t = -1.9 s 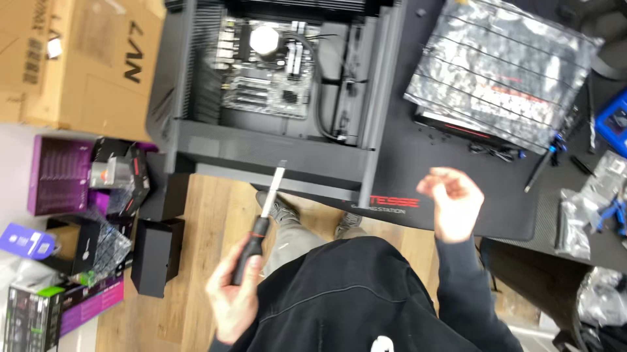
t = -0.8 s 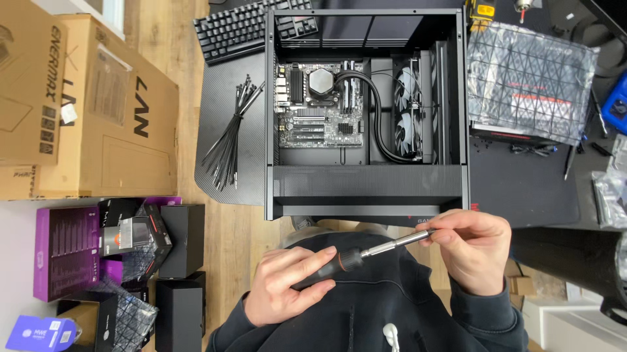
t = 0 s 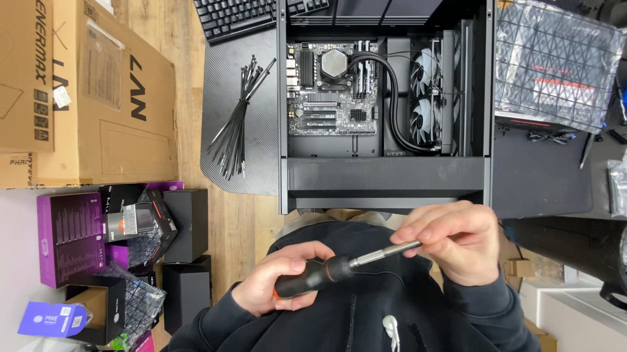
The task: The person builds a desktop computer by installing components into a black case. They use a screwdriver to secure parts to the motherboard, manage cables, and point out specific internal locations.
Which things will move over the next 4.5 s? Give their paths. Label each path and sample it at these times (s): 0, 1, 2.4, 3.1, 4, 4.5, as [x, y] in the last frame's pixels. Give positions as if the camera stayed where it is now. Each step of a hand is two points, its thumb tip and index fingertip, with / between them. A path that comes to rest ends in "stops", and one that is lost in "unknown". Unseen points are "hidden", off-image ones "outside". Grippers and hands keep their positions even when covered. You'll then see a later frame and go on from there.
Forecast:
black-handled screwdriver: [348, 265] [301, 112] hidden hidden hidden hidden
left hand: [307, 262]/[330, 271] [297, 120]/[285, 115] [301, 116]/[291, 115] [304, 119]/[297, 121] [307, 126]/[296, 127] [305, 117]/[298, 117]
right hand: [426, 238]/[416, 235] [448, 129]/[462, 101] [443, 127]/[448, 118] stops

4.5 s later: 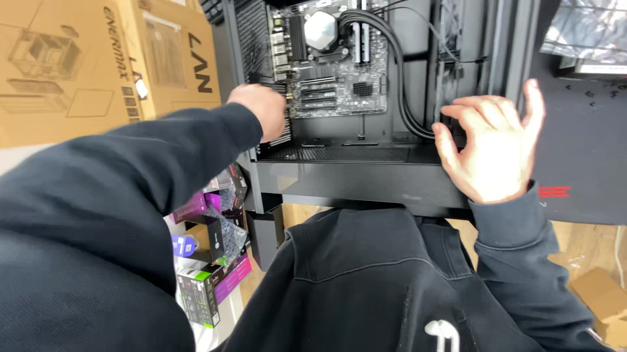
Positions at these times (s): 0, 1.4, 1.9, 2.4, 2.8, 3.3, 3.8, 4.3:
black-handled screwdriver: hidden [254, 91] [255, 215] [272, 255] [270, 246] [267, 239] [253, 216] [249, 198]
small black screw: hidden hidden hidden [330, 222] [326, 209] [325, 200] [288, 157] [276, 130]
left hand: [278, 113]/[275, 112] [244, 123]/[243, 97] [247, 245]/[243, 221] [251, 282]/[252, 254] [250, 272]/[250, 245] [250, 260]/[249, 237] [223, 245]/[243, 216] [223, 234]/[237, 205]
right hand: [436, 120]/[444, 112] [594, 96]/[600, 102] [563, 199]/[548, 198] [334, 212]/[326, 208] [332, 213]/[324, 203] [331, 197]/[325, 190] [288, 294]/[297, 276] outside

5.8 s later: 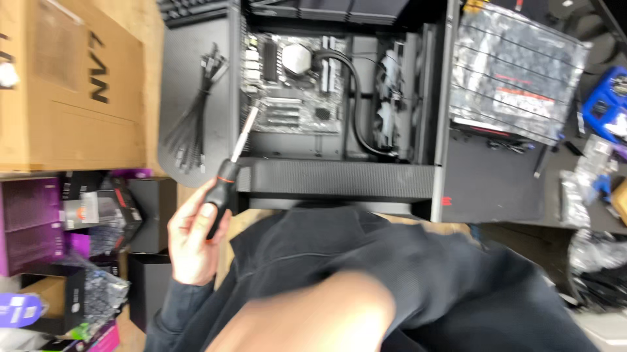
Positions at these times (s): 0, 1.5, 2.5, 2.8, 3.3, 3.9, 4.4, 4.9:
black-handled screwdriver: [231, 167] [266, 99] hidden hidden hidden hidden hidden hidden
left hand: [212, 208]/[212, 182] [262, 105]/[256, 95] [269, 103]/[261, 98] [269, 101]/[256, 100] [264, 108]/[258, 104] [260, 106]/[250, 101] [266, 103]/[256, 102] [273, 102]/[263, 98]
right hand: outside [426, 155]/[462, 131] stops

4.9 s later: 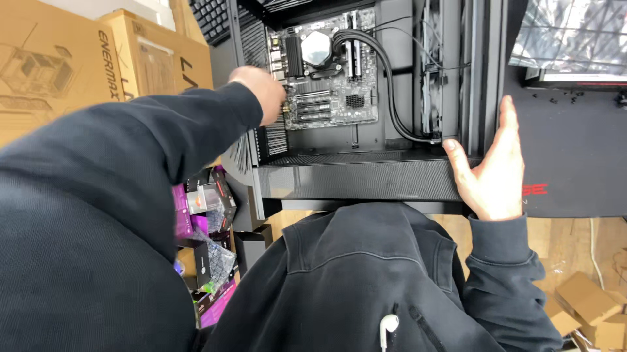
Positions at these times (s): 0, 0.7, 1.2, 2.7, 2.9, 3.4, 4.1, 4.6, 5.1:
black-handled screwdriver: hidden hidden hidden [266, 188] [264, 181] [271, 190] [286, 209] [294, 211] [280, 188]
small black screw: hidden hidden hidden hidden hidden hidden [368, 154] [363, 163] [331, 121]
left hand: [277, 101]/[269, 99] [270, 107]/[266, 103] [269, 102]/[257, 107] [252, 216]/[252, 197] [250, 211]/[250, 190] [255, 218]/[256, 196] [264, 237]/[260, 213] [267, 235]/[273, 213] [247, 212]/[269, 193]
right hand: [450, 140]/[508, 99] [451, 140]/[510, 101] [448, 140]/[503, 101] [545, 136]/[545, 139] [548, 131]/[548, 131] [479, 162]/[485, 163] [365, 154]/[368, 129] [364, 162]/[365, 149] [339, 149]/[354, 89]

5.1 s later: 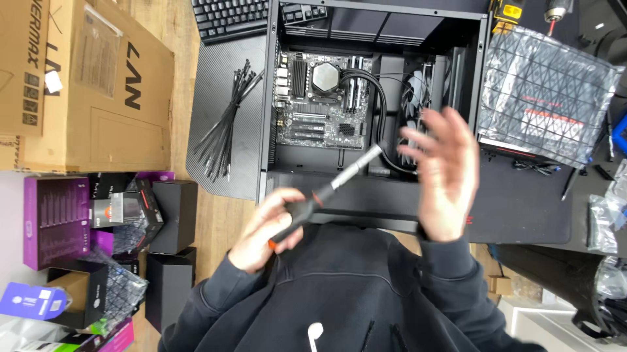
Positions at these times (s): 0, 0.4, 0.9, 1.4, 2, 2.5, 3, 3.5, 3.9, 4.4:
black-handled screwdriver: [322, 196] [271, 64] [291, 40] [292, 39] [292, 36] hidden hidden hidden hidden hidden
left hand: [287, 216]/[306, 200] [261, 69]/[254, 55] [289, 45]/[284, 31] [290, 44]/[283, 31] [290, 42]/[288, 28] [302, 36]/[290, 25] [300, 34]/[286, 25] [292, 44]/[278, 43] [297, 40]/[291, 34] [287, 33]/[287, 41]
right hand: [435, 163]/[452, 120] [443, 172]/[479, 150] [440, 169]/[479, 149] stops

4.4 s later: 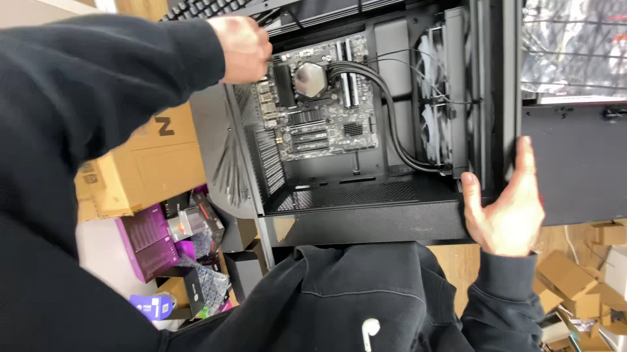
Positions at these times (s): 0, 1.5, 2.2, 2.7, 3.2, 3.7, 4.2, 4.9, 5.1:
black-handled screwdriver: hidden hidden hidden [256, 104] [368, 291] [504, 334] [525, 342] [508, 339] [509, 341]
left hand: [242, 54]/[247, 61] [239, 62]/[238, 69] [249, 54]/[241, 46] [234, 142]/[231, 124] [338, 341]/[341, 304] outside outside outside outside
right hand: [469, 176]/[527, 141] [470, 173]/[526, 141] [472, 177]/[530, 142] [475, 183]/[532, 143] [538, 181]/[545, 169] [549, 122]/[546, 122] [587, 146]/[584, 137] [555, 143]/[559, 114] [562, 146]/[564, 121]

